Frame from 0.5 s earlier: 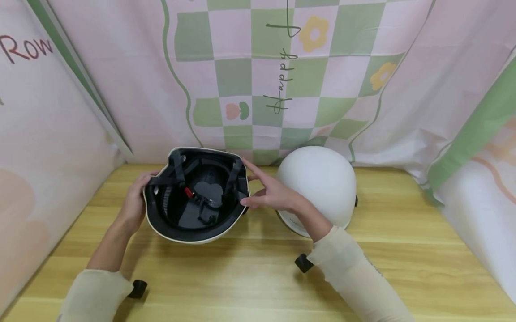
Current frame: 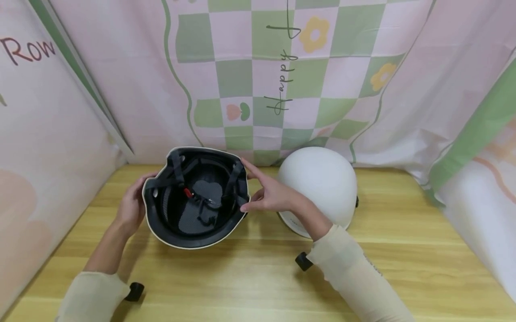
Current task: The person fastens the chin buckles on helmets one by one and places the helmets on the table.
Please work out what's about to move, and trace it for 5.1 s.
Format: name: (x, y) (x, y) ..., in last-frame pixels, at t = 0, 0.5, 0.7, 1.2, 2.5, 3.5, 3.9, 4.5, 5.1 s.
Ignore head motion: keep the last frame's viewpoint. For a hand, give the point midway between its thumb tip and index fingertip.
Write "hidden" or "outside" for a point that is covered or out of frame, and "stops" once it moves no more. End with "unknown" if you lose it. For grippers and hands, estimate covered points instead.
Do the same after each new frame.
right hand: (253, 182) (255, 189) (254, 195) (250, 201) (248, 210) (211, 155) (206, 155) (219, 152) (247, 157)

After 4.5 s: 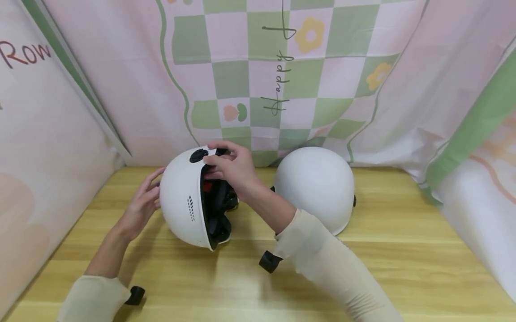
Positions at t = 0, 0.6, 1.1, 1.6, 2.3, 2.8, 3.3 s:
white helmet with black lining: (198, 198) (198, 190) (207, 192) (205, 194) (206, 195) (209, 197) (212, 200)
left hand: (174, 176) (170, 177) (177, 180) (176, 180) (180, 180) (184, 182) (189, 188)
right hand: (216, 153) (245, 158) (261, 171) (258, 180) (253, 181) stops

